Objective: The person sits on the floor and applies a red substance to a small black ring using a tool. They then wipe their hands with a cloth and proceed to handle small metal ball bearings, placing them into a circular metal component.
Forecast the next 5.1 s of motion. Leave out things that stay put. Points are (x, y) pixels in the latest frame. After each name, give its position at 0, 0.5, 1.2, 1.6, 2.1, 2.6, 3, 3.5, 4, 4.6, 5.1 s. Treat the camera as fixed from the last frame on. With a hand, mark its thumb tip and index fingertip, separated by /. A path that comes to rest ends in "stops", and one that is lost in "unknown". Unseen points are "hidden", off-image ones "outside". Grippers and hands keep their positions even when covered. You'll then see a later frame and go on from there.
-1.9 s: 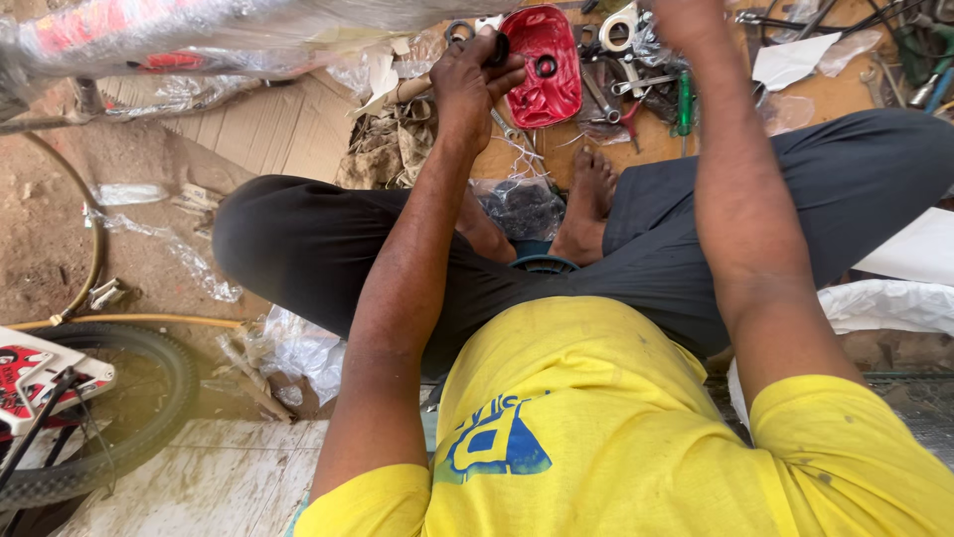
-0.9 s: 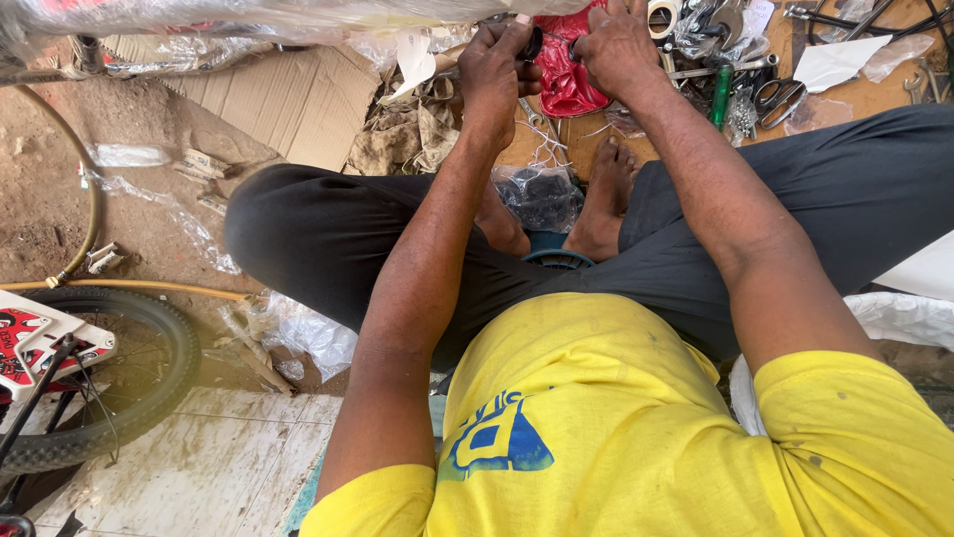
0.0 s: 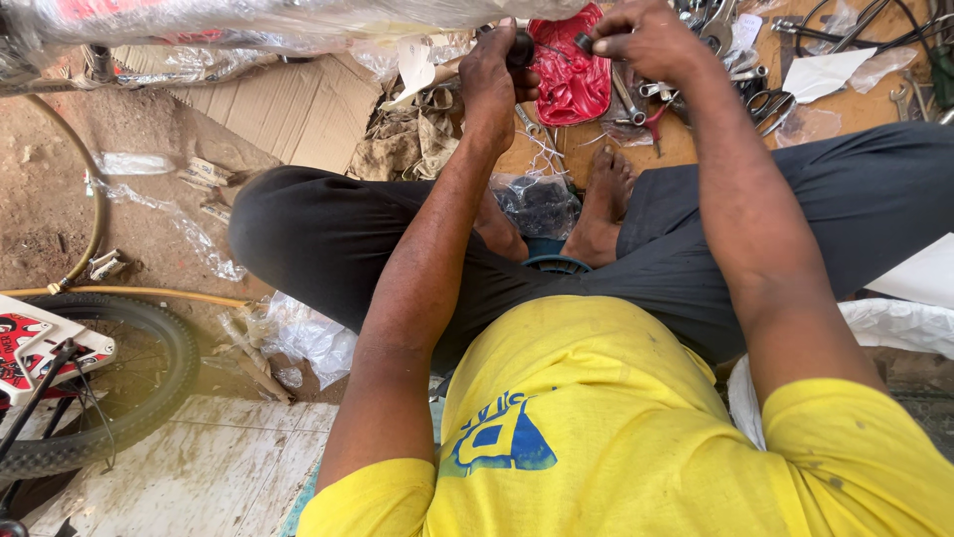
small black metal ring: (520, 49) hidden hidden hidden hidden hidden hidden hidden hidden (529, 90) hidden
small black metal ring: (586, 43) (602, 81) (594, 43) (588, 19) hidden hidden hidden (585, 17) (583, 27) (579, 38) (586, 46)
left hand: (505, 30)/(520, 39) (581, 66)/(585, 56) (541, 22)/(548, 35) (539, 21)/(550, 40) (538, 20)/(543, 33) (558, 23)/(546, 38) (536, 17)/(535, 27) (537, 24)/(545, 40) (534, 31)/(549, 40) (537, 29)/(549, 40) (541, 33)/(552, 47)
right hand: (600, 47)/(594, 40) (620, 76)/(604, 62) (630, 39)/outside (562, 97)/(569, 9) (543, 100)/(568, 15) (544, 112)/(559, 18) (568, 106)/(573, 21) (552, 106)/(580, 9) (549, 105)/(565, 17) (586, 98)/(596, 37) (586, 92)/outside

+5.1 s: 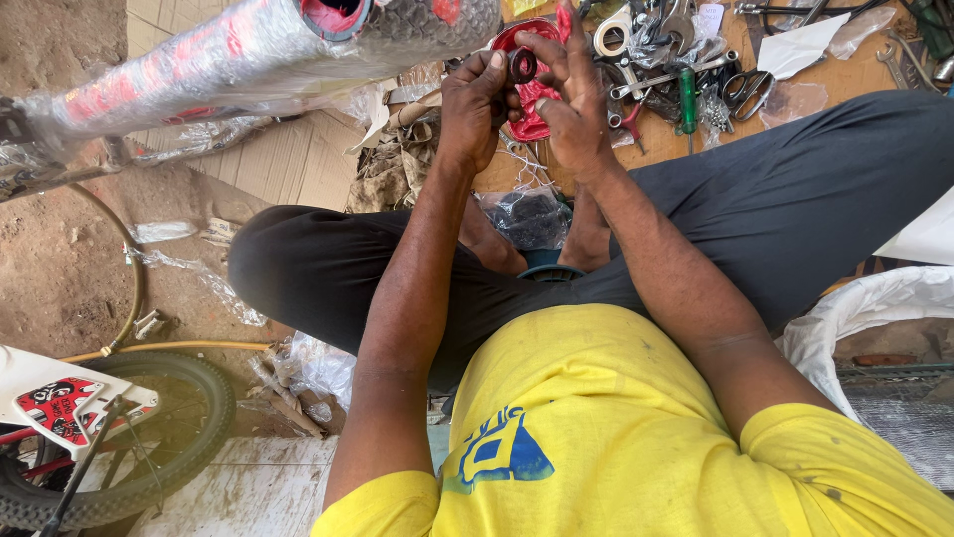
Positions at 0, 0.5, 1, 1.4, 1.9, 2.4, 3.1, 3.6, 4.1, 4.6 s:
small black metal ring: (522, 66) (520, 68) (503, 65) (517, 66) (539, 70) (524, 68) (529, 65) (537, 88) (538, 82) (527, 93)
left hand: (496, 56)/(509, 67) (494, 50)/(507, 75) (479, 64)/(497, 72) (487, 53)/(504, 77) (512, 54)/(525, 76) (510, 64)/(531, 52) (512, 74)/(525, 38) (511, 78)/(541, 73) (522, 94)/(533, 52) (501, 67)/(536, 89)
right hand: (547, 103)/(570, 13) (551, 89)/(565, 14) (528, 86)/(501, 73) (555, 90)/outside (542, 90)/(599, 7) (535, 91)/(589, 7) (591, 100)/(589, 52) (565, 95)/(539, 75) (593, 91)/(601, 30) (581, 102)/(587, 65)

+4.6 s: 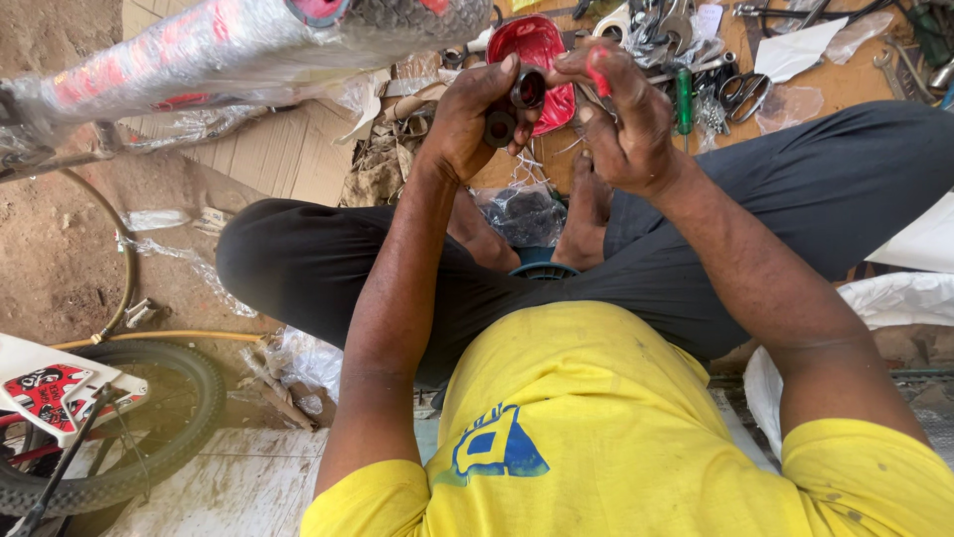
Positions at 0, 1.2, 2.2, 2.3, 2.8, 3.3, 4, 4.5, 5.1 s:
small black metal ring: (499, 127) hidden hidden hidden (504, 115) (504, 110) (500, 105) (495, 103) (509, 130)
small black metal ring: (529, 88) (519, 66) (532, 88) (534, 89) (525, 52) (523, 44) (525, 48) (514, 44) (543, 78)
left hand: (503, 61)/(538, 83) (523, 84)/(510, 39) (540, 104)/(513, 23) (539, 102)/(515, 25) (514, 64)/(528, 41) (520, 66)/(512, 15) (509, 57)/(514, 21) (504, 48)/(510, 21) (525, 76)/(544, 57)
right hand: (584, 98)/(592, 59) (577, 111)/(631, 13) (573, 97)/(598, 17) (590, 74)/outside (599, 90)/outside (572, 113)/(604, 25) (577, 82)/(570, 33) (569, 82)/(539, 72) (572, 83)/(549, 81)

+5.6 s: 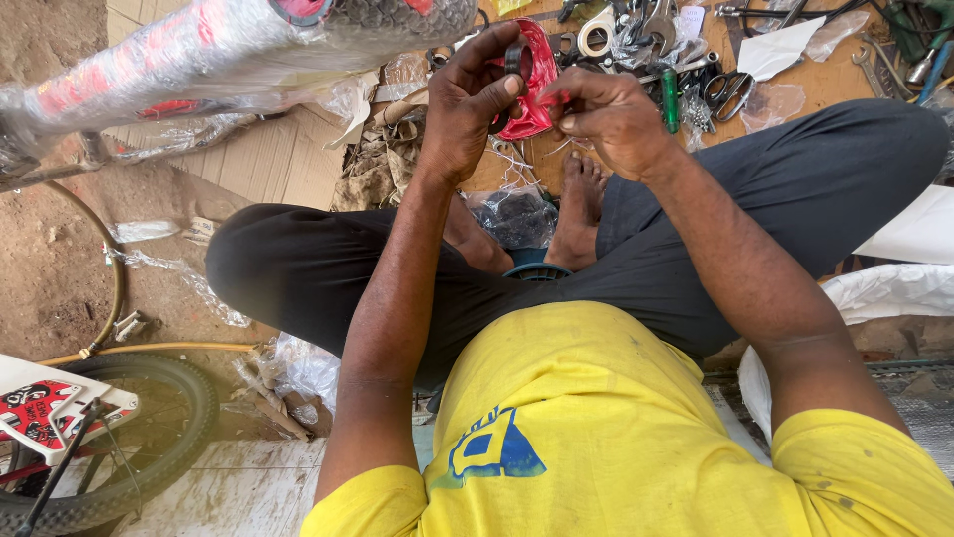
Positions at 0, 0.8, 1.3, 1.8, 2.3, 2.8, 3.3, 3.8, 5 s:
small black metal ring: hidden hidden (502, 135) (500, 127) (498, 120) (498, 113) (495, 116) (494, 119) (482, 114)
small black metal ring: (517, 61) (521, 72) (540, 84) (520, 72) (519, 65) (521, 60) (513, 65) (522, 75) (586, 70)
left hand: (519, 83)/(511, 33) (519, 80)/(516, 44) (527, 87)/(540, 55) (517, 92)/(512, 53) (503, 72)/(509, 44) (512, 76)/(509, 32) (506, 68)/(507, 36) (502, 68)/(516, 50) (485, 94)/(491, 101)
right hand: (565, 121)/(545, 90) (559, 82)/(543, 41) (573, 88)/(548, 89) (577, 119)/(556, 101) (572, 153)/(548, 111) (573, 104)/(553, 54) (560, 90)/(533, 81) (553, 91)/(523, 83) (581, 95)/(590, 29)

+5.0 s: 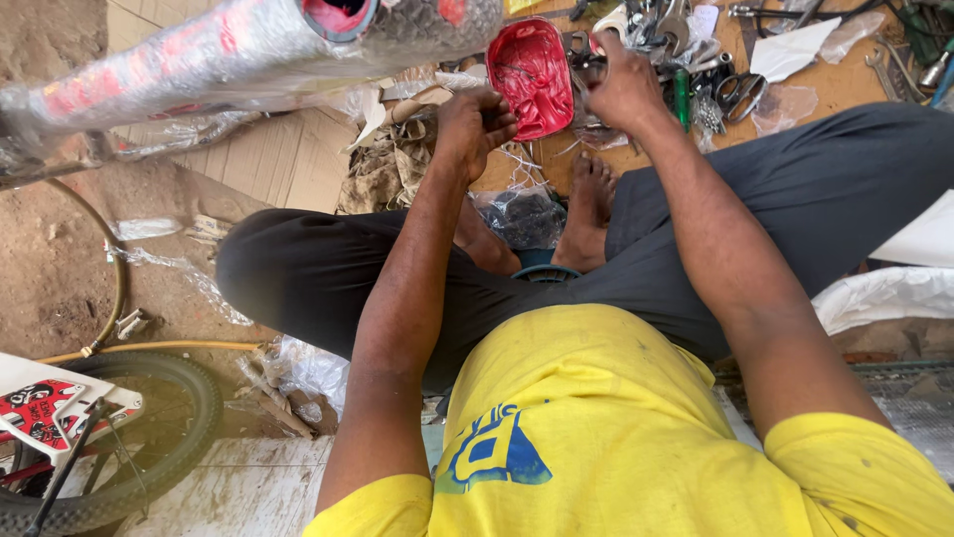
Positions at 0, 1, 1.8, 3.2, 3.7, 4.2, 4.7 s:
small black metal ring: (489, 115) (520, 57) (524, 57) hidden hidden hidden (513, 55)
left hand: (492, 94)/(498, 101) (501, 60)/(513, 35) (523, 75)/(522, 35) (511, 62)/(517, 48) (511, 63)/(514, 45) (507, 66)/(514, 46) (505, 68)/(507, 36)
right hand: (588, 95)/(598, 29) (555, 94)/(533, 46) (565, 84)/(536, 76) (571, 157)/(556, 138) (549, 172)/(532, 122) (554, 162)/(537, 125) (556, 151)/(539, 124)

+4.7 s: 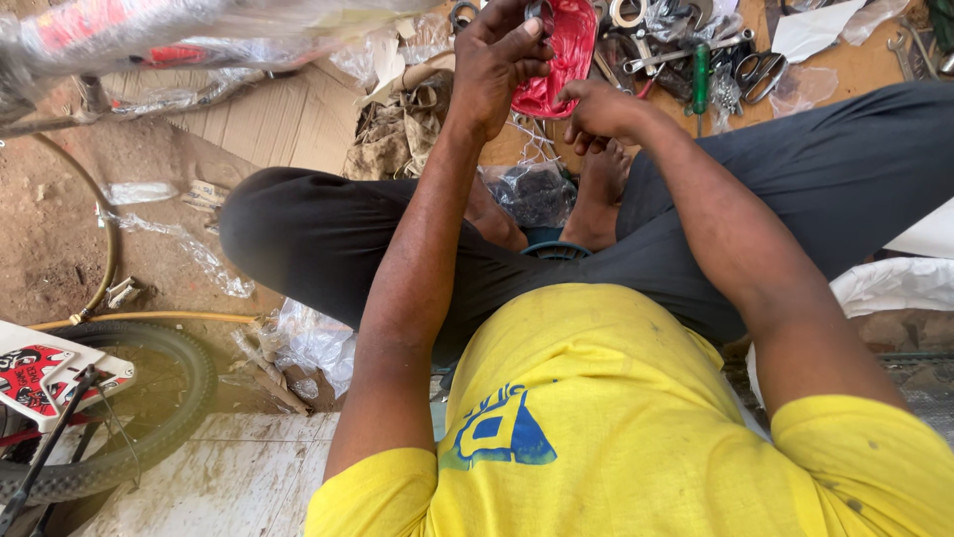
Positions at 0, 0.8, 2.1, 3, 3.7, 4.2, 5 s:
small black metal ring: (538, 15) (536, 16) (538, 15) (541, 22) (528, 26) (541, 28) (519, 33)
left hand: (529, 29)/outside (526, 21)/outside (542, 39)/outside (539, 38)/outside (542, 48)/outside (552, 53)/(541, 12) (537, 42)/(524, 17)
right hand: (574, 124)/(556, 95) (586, 68)/(557, 41) (578, 68)/(555, 14) (567, 93)/(548, 39) (565, 88)/(551, 31) (569, 73)/(559, 8) (577, 73)/(561, 18)

